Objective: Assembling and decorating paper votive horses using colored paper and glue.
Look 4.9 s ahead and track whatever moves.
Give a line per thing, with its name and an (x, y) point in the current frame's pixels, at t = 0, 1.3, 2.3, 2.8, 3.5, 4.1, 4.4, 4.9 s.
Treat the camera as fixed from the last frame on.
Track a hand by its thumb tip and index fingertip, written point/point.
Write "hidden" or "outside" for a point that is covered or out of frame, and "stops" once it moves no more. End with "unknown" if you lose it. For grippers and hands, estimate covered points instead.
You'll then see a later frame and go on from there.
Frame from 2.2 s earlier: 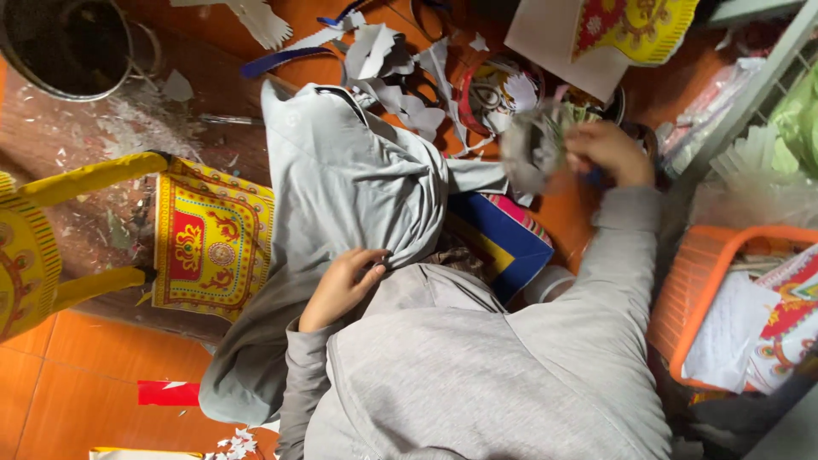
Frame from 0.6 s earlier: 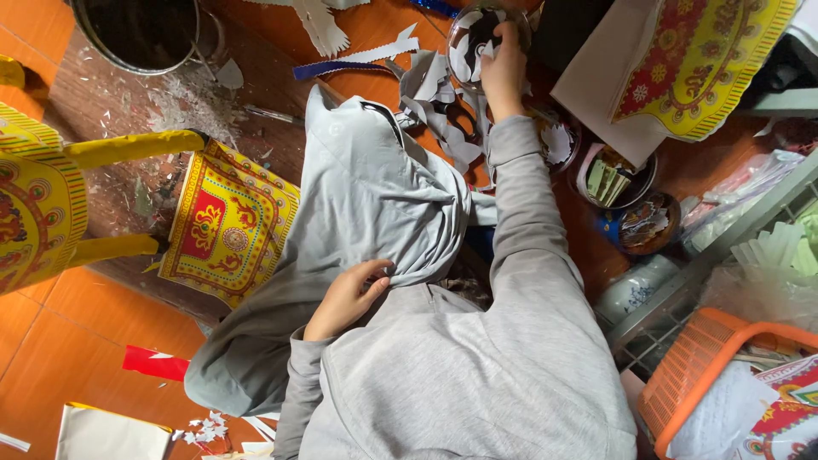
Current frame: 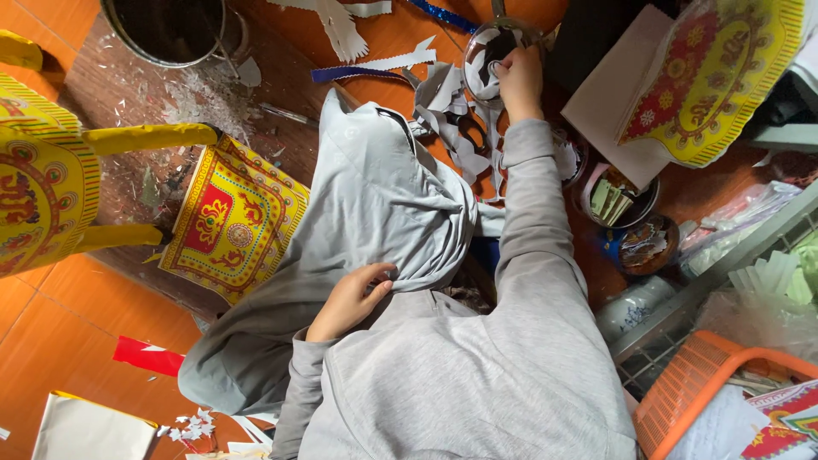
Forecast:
black and white paper eye: hidden (178, 323) outside outside hidden hidden hidden hidden
black and white paper eye: (496, 69) (188, 304) (180, 294) (185, 284) (192, 270) hidden hidden hidden
left hand: (391, 284)/(392, 267) (174, 325)/(180, 323) (26, 425)/(10, 420) outside unknown
right hand: (498, 64)/(507, 63) (201, 300)/(163, 274) (187, 285)/(190, 278) (206, 267)/(203, 267) (188, 255)/(145, 247) unknown

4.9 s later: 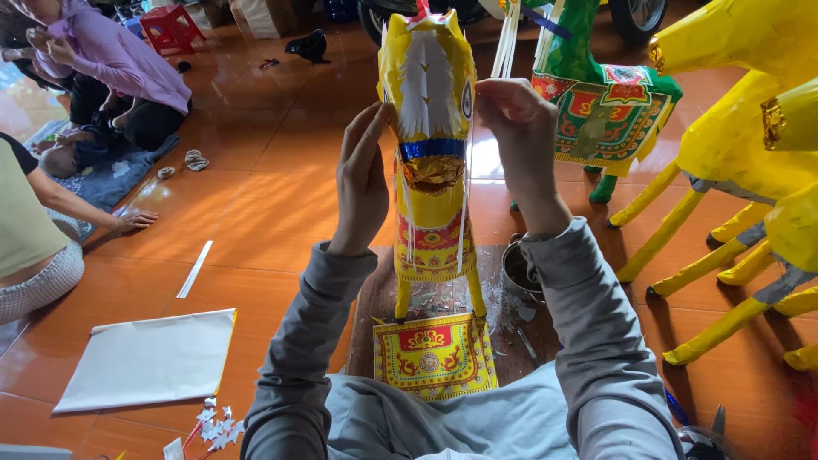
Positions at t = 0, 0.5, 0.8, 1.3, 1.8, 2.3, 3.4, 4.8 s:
left hand: (375, 145)/(386, 109) (377, 137)/(389, 102) (371, 130)/(380, 92) (385, 151)/(389, 105) (375, 145)/(386, 103) (381, 150)/(395, 116) outside outside
right hand: (477, 98)/(477, 88) (467, 102)/(471, 78) (474, 95)/(470, 77) (464, 102)/(474, 93) (491, 100)/(487, 86) (484, 120)/(475, 98) outside outside

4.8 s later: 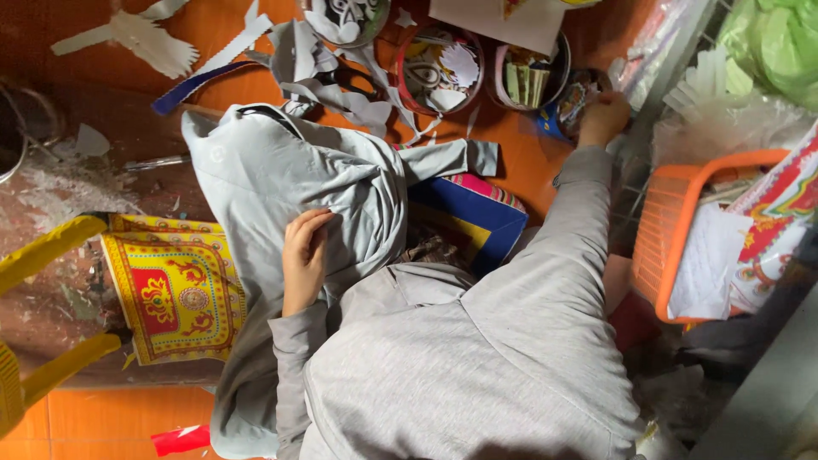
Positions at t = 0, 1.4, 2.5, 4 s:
right hand: (598, 93)/(604, 93) (509, 77)/(505, 75) (443, 88)/(436, 91) (437, 71)/(448, 74)

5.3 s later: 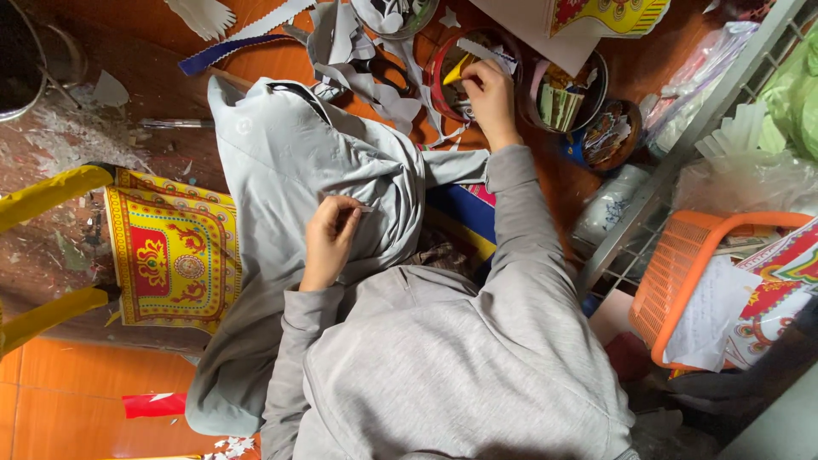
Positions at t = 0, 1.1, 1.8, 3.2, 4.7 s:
left hand: (359, 210)/(358, 207) (357, 211)/(354, 209) (354, 220)/(352, 216) outside (231, 451)/(235, 450)
right hand: (465, 81)/(468, 74) (466, 89)/(467, 75) (449, 76)/(444, 78) (96, 198)/(89, 196) (102, 148)/(107, 139)

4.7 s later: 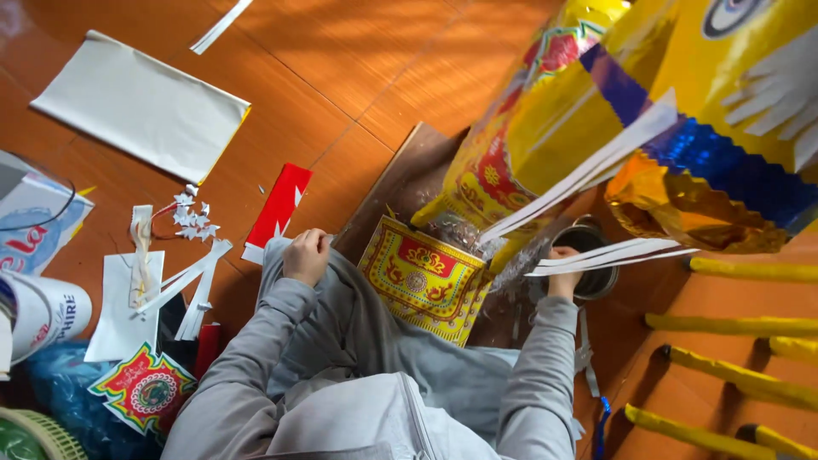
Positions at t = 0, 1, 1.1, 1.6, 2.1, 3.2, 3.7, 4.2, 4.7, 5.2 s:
small gold foil cutout: hidden (460, 277) (460, 278) (464, 276) (460, 276) (459, 249) (468, 266) (462, 254) (455, 263) (448, 272)
small gold foil cutout: hidden (431, 264) (430, 266) (435, 274) (440, 276) hidden (455, 255) (450, 248) hidden hidden
left hand: (325, 235)/(322, 236) (430, 264)/(427, 262) (428, 265)/(428, 263) (433, 274)/(434, 272) (435, 279)/(438, 276) (443, 251)/(453, 246) (447, 255)/(454, 251) (444, 255)/(451, 249) (442, 258)/(453, 257) (442, 270)/(449, 267)
right hand: (553, 246)/(554, 249) (467, 280)/(466, 273) (466, 282)/(465, 274) (471, 282)/(470, 273) (468, 283)/(466, 274) (456, 268)/(456, 249) (469, 273)/(471, 263) (461, 265)/(461, 252) (447, 276)/(448, 259) (446, 283)/(444, 268)

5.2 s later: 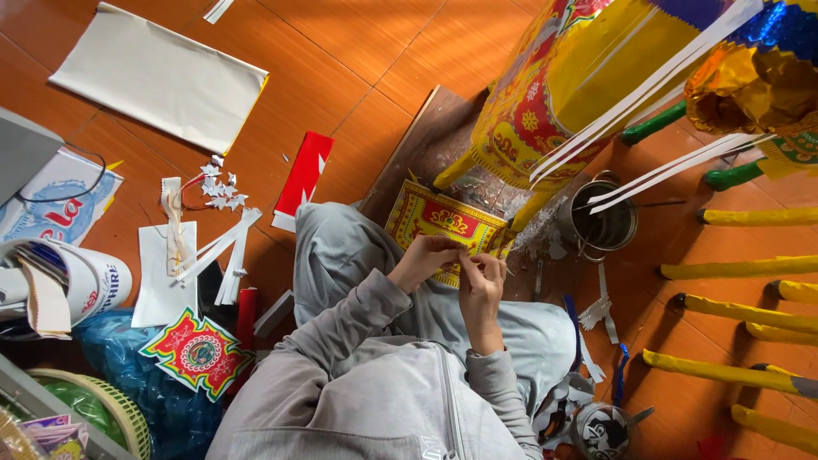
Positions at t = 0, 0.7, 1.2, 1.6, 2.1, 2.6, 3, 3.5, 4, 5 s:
small gold foil cutout: (465, 254) (474, 259) outside outside outside outside outside hidden hidden hidden
small gold foil cutout: hidden (455, 253) (543, 181) outside hidden hidden hidden hidden hidden hidden
left hand: (457, 253)/(465, 250) (453, 254)/(454, 257) (621, 91)/(635, 68) (729, 28)/outside (747, 50)/(792, 7) (721, 79)/(815, 20) (735, 81)/outside (715, 85)/(792, 52) (491, 144)/(502, 135) (509, 180)/(499, 134)
right hand: (464, 266)/(462, 250) (478, 267)/(475, 258) outside outside outside outside outside outside (594, 255)/(593, 245) (567, 280)/(566, 279)

